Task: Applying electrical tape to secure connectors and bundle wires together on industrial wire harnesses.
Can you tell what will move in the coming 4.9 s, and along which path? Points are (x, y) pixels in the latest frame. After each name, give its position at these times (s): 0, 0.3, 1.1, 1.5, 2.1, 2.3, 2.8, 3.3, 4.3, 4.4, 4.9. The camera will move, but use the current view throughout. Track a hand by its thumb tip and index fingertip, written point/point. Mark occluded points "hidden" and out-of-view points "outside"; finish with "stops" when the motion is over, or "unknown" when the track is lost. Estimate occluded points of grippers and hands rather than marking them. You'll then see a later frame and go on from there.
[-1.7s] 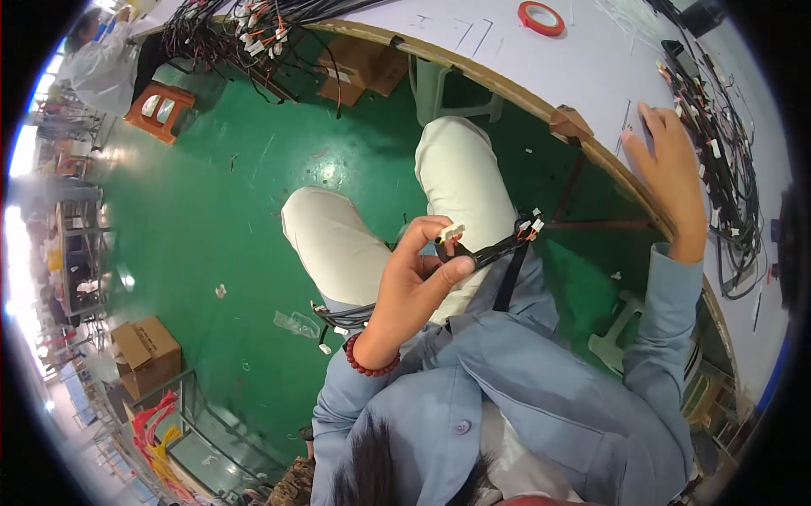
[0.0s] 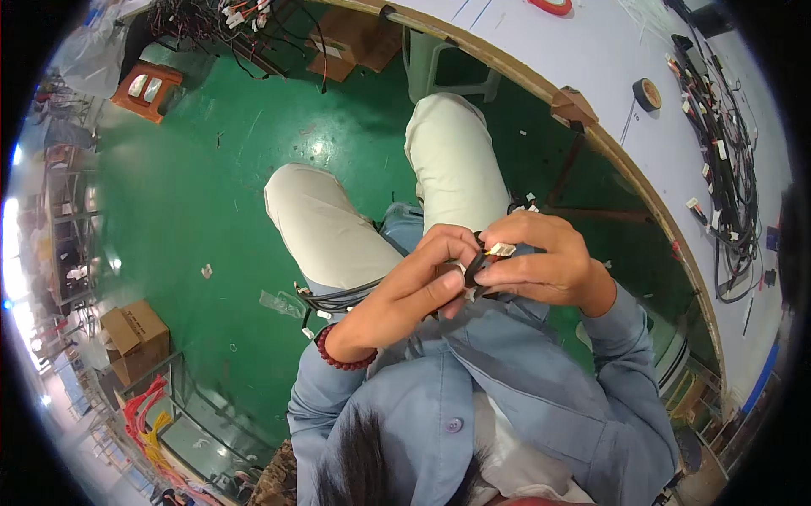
black wire harness with white connectors: (475, 268) (475, 259) (474, 278) (485, 285) (459, 283) (450, 289) (452, 295) (446, 286) (443, 279) (446, 277) (450, 270)
left hand: (467, 283)/(475, 269) (464, 274)/(469, 262) (462, 284)/(475, 268) (466, 282)/(477, 276) (449, 284)/(462, 263) (433, 289)/(459, 253) (426, 293)/(458, 254) (423, 283)/(450, 244) (430, 277)/(437, 241) (442, 278)/(442, 246) (439, 266)/(446, 238)
right hand: (493, 296)/(489, 277) (491, 286)/(489, 268) (485, 292)/(501, 250) (481, 282)/(505, 253) (519, 282)/(496, 245) (491, 286)/(471, 261) (479, 297)/(475, 292) (470, 288)/(464, 280) (463, 275)/(451, 265) (464, 278)/(457, 268) (477, 244)/(470, 262)

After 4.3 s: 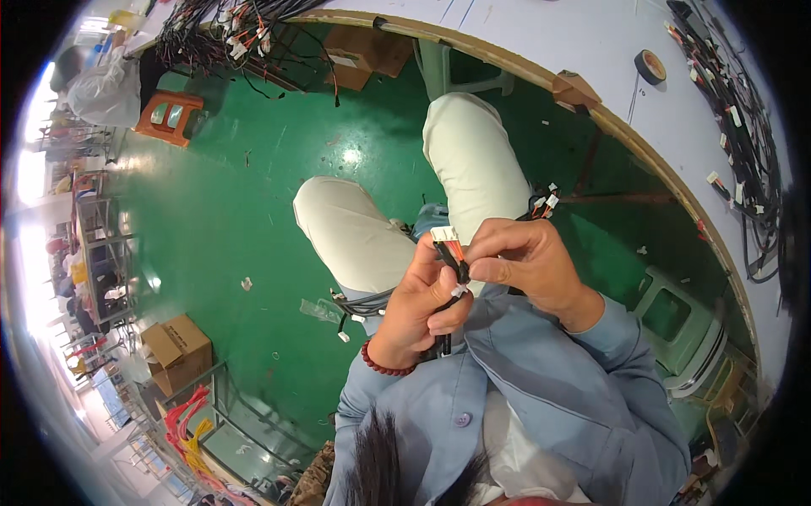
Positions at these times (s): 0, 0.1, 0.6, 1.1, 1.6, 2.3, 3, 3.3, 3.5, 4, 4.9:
black wire harness with white connectors: (459, 276) (462, 273) (465, 266) (467, 250) (448, 257) (448, 262) (336, 268) (340, 250) (390, 246) (439, 243) (465, 247)
left hand: (445, 275)/(451, 239) (458, 274)/(457, 243) (454, 263)/(461, 235) (470, 262)/(455, 230) (442, 245)/(449, 221) (437, 249)/(446, 223) (260, 249)/(247, 216) (194, 288)/(192, 276) (223, 302)/(224, 292) (376, 257)/(366, 225) (459, 257)/(456, 248)
right hand: (478, 271)/(466, 262) (479, 273)/(471, 265) (488, 239)/(484, 257) (477, 242)/(479, 234) (476, 235)/(467, 236) (466, 233)/(460, 240) (401, 298)/(374, 248) (491, 241)/(474, 223) (536, 205)/(528, 190) (516, 213)/(510, 207) (486, 249)/(485, 242)

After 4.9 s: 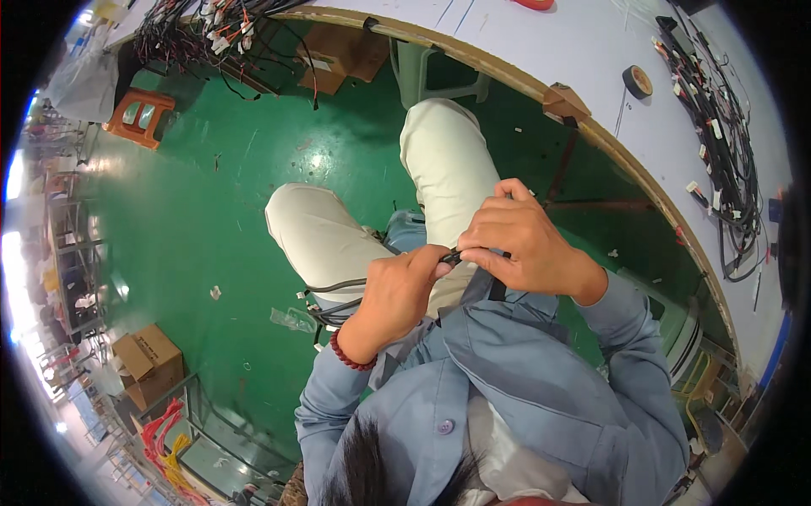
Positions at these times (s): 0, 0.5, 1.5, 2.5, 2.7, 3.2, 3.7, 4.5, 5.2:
black electrical tape roll: (637, 82) (637, 82) hidden hidden (506, 252) (500, 246) (493, 240) (502, 235) (497, 240)
black wire harness with white connectors: (450, 257) (459, 255) (450, 215) (475, 233) (474, 235) (489, 247) (497, 250) (500, 252) (477, 244)
left hand: (443, 267)/(440, 257) (454, 271)/(448, 263) (442, 219)/(450, 241) (467, 237)/(470, 257) (469, 240)/(470, 260) (482, 250)/(479, 272) (486, 255)/(485, 274) (488, 253)/(479, 255) (477, 254)/(468, 238)
right hand: (472, 258)/(472, 251) (478, 260)/(481, 253) (545, 220)/(537, 216) (501, 251)/(490, 259) (504, 227)/(483, 244) (499, 242)/(495, 238) (504, 237)/(473, 225) (507, 263)/(494, 225) (497, 273)/(496, 208)

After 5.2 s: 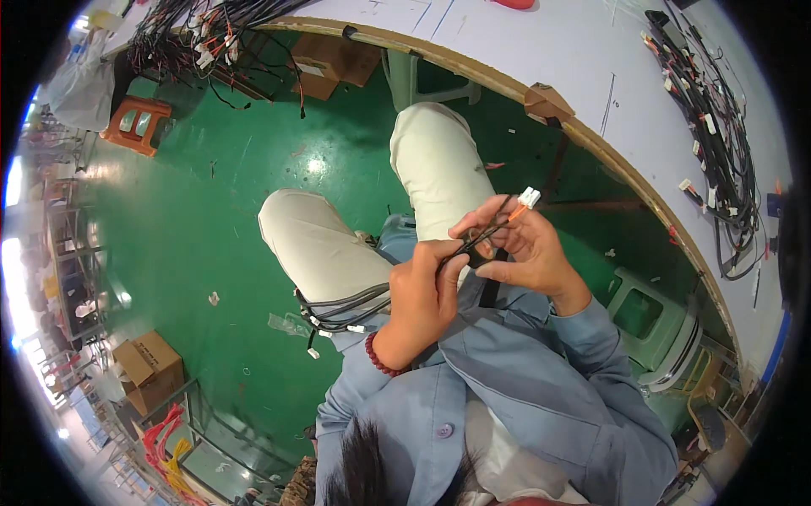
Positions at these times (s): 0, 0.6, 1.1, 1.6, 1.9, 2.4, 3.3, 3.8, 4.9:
black electrical tape roll: (480, 245) (481, 249) (482, 255) (465, 245) (470, 248) (466, 231) (450, 255) (442, 219) (466, 214)
black wire harness with white connectors: (461, 249) (446, 247) (427, 237) (456, 246) (456, 247) (450, 251) (433, 243) (438, 247) (456, 248)
left hand: (462, 259)/(452, 244) (461, 257)/(453, 243) (442, 243)/(435, 221) (452, 255)/(449, 217) (451, 260)/(456, 235) (454, 250)/(446, 241) (429, 247)/(430, 252) (439, 253)/(437, 250) (452, 262)/(457, 243)
right hand: (482, 278)/(480, 213) (479, 278)/(495, 214) (487, 277)/(491, 219) (477, 264)/(479, 211) (483, 272)/(478, 214) (503, 254)/(474, 235) (462, 272)/(458, 258) (502, 229)/(471, 223) (519, 214)/(486, 225)

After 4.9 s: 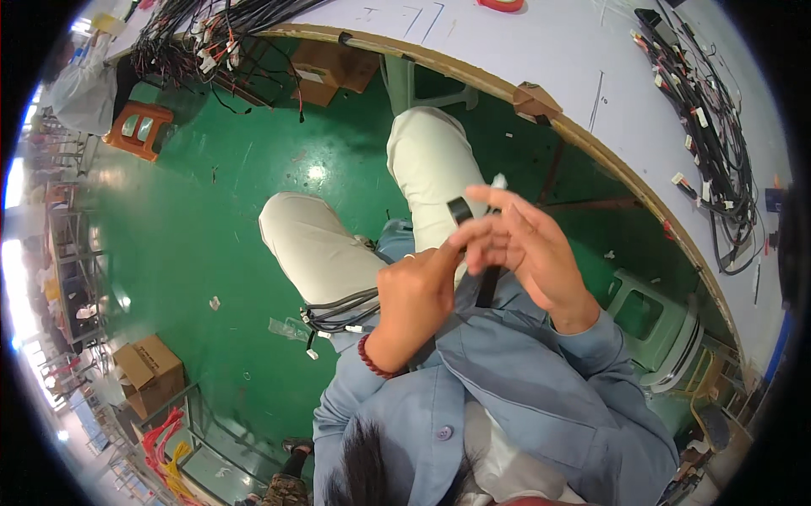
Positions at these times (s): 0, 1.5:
black wire harness with white connectors: (452, 247) (467, 238)
right hand: (511, 210)/(480, 222) (464, 262)/(449, 234)

